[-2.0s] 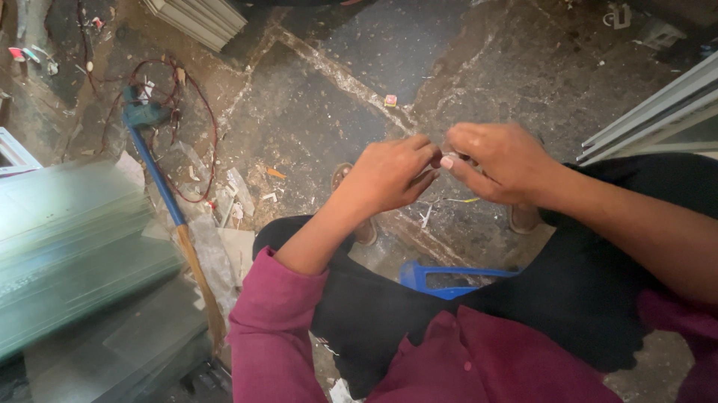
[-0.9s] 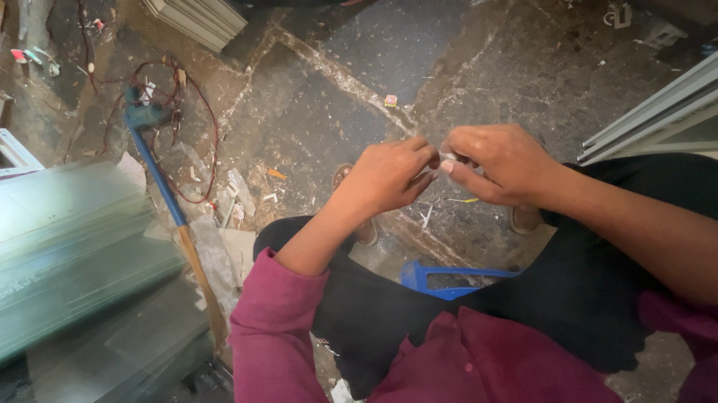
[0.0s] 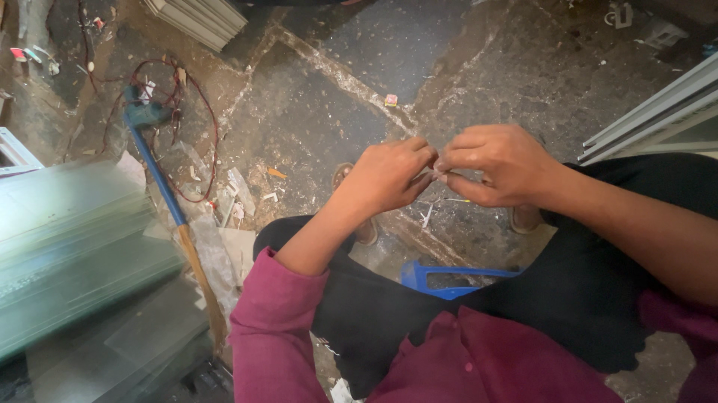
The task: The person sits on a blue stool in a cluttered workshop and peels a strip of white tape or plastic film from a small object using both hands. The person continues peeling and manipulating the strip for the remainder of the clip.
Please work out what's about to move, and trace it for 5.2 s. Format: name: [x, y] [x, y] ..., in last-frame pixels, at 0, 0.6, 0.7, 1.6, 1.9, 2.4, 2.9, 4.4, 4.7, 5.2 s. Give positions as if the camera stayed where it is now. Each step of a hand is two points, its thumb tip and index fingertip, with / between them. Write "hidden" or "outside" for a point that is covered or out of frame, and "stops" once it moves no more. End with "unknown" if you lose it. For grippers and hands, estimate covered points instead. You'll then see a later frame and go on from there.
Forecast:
small strip of white tape: [435, 174] [436, 173] [436, 173] [435, 173] [434, 173] [433, 174] [435, 172] [443, 170] [443, 162] [440, 127]
left hand: [434, 177]/[431, 161] [433, 177]/[430, 162] [434, 177]/[429, 162] [434, 176]/[427, 163] [432, 176]/[427, 163] [429, 178]/[428, 165] [433, 175]/[429, 163] [443, 176]/[437, 162] [439, 170]/[435, 153] [434, 134]/[429, 125]
right hand: [449, 181]/[444, 170] [447, 179]/[445, 167] [446, 178]/[445, 167] [447, 180]/[445, 168] [445, 180]/[444, 169] [454, 194]/[448, 181] [448, 178]/[446, 169] [456, 168]/[454, 164] [459, 163]/[453, 156] [457, 154]/[448, 129]

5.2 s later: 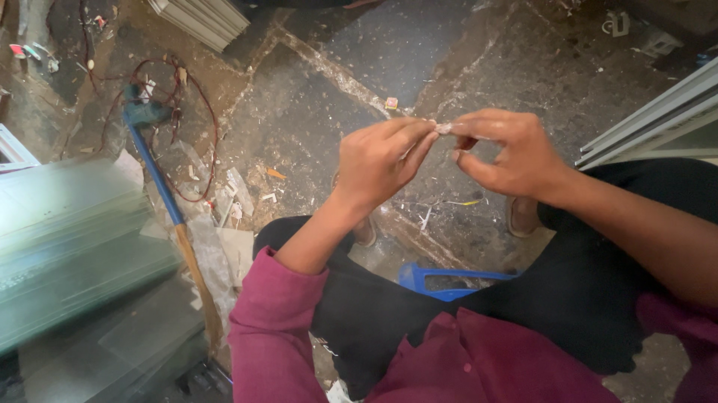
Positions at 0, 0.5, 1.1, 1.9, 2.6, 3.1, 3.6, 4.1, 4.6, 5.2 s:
small strip of white tape: [443, 129] [439, 137] [438, 141] [434, 144] [431, 144] [431, 144] [463, 123] [465, 126] [449, 137] [438, 129]
left hand: [437, 136]/[433, 127] [428, 144]/[428, 136] [428, 145]/[424, 138] [427, 148]/[421, 136] [426, 146]/[417, 136] [427, 146]/[417, 136] [424, 163]/[415, 154] [432, 161]/[419, 158] [447, 163]/[439, 143] [431, 139]/[432, 127]
right hand: [459, 156]/[450, 131] [453, 159]/[445, 138] [452, 162]/[442, 142] [452, 168]/[435, 147] [460, 152]/[431, 148] [460, 144]/[431, 148] [464, 124]/[461, 140] [471, 114]/[472, 139] [456, 148]/[448, 150] [456, 155]/[434, 132]

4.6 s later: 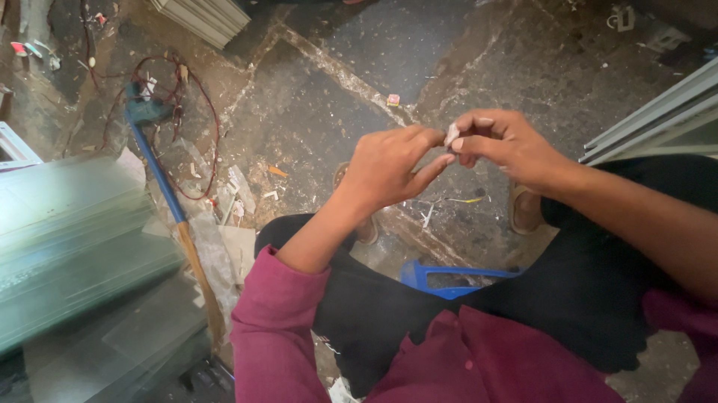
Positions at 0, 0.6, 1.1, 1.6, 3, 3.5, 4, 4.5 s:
small strip of white tape: [452, 133] [440, 125] [436, 131] [435, 134] hidden hidden hidden hidden
left hand: [450, 160]/[441, 139] [433, 135]/[435, 123] [428, 139]/[430, 129] [429, 148]/[438, 137] [434, 162]/[444, 154] [430, 155]/[455, 136] [433, 153]/[449, 138] [434, 154]/[448, 141]
right hand: [459, 145]/[451, 146] [459, 151]/[437, 129] [449, 169]/[435, 130] [446, 170]/[435, 139] [455, 176]/[445, 177] [462, 157]/[441, 155] [457, 165]/[443, 158] [454, 164]/[441, 165]

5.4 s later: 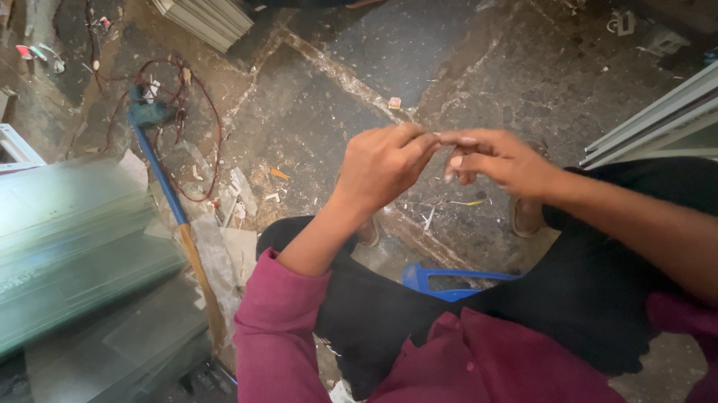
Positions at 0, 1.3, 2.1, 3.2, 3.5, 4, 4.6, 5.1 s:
left hand: [436, 146]/[432, 138] [426, 144]/[436, 136] [432, 155]/[441, 142] [432, 148]/[428, 134] [421, 149]/[428, 135] [419, 151]/[422, 145] [429, 153]/[423, 147] [429, 160]/[423, 147]
right hand: [456, 161]/[434, 141] [459, 153]/[437, 135] [454, 177]/[432, 160] [455, 172]/[429, 141] [451, 178]/[434, 141] [446, 181]/[434, 145] [453, 182]/[431, 155] [455, 171]/[430, 153]

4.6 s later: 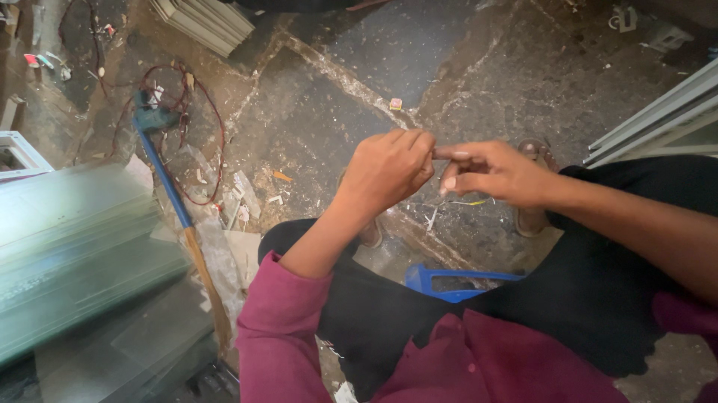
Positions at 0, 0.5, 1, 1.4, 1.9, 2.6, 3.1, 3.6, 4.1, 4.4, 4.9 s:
left hand: [429, 154]/[423, 148] [429, 161]/[422, 148] [432, 161]/[421, 148] [430, 164]/[422, 148] [429, 163]/[424, 145] [423, 171]/[409, 167] [434, 140]/[426, 131] [425, 145]/[427, 130] [429, 151]/[425, 134] stops
right hand: [454, 183]/[432, 155] [455, 171]/[430, 154] [458, 155]/[432, 149] [458, 147]/[428, 152] [457, 145]/[428, 146] [452, 167]/[440, 131] [447, 177]/[437, 134] [445, 179]/[435, 140] [447, 180]/[432, 149] stops

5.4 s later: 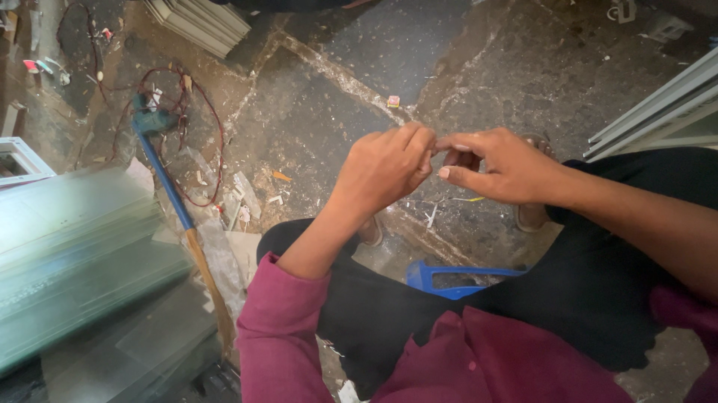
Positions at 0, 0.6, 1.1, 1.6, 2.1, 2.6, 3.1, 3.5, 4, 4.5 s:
small strip of white tape: hidden hidden hidden hidden hidden [430, 152] [436, 137] [434, 141] hidden hidden
left hand: [429, 154]/[424, 141] [433, 155]/[428, 143] [435, 156]/[429, 148] [435, 158]/[430, 148] [436, 158]/[430, 150] [407, 145]/[409, 124] [428, 147]/[423, 137] [426, 149]/[424, 138] [424, 155]/[422, 146] [427, 154]/[423, 148]
right hand: [444, 175]/[432, 151] [444, 175]/[442, 162] [444, 175]/[446, 169] [445, 175]/[446, 169] [443, 182]/[441, 171] [448, 174]/[433, 158] [452, 168]/[437, 144] [447, 175]/[433, 147] [448, 173]/[437, 155] [453, 167]/[438, 156]

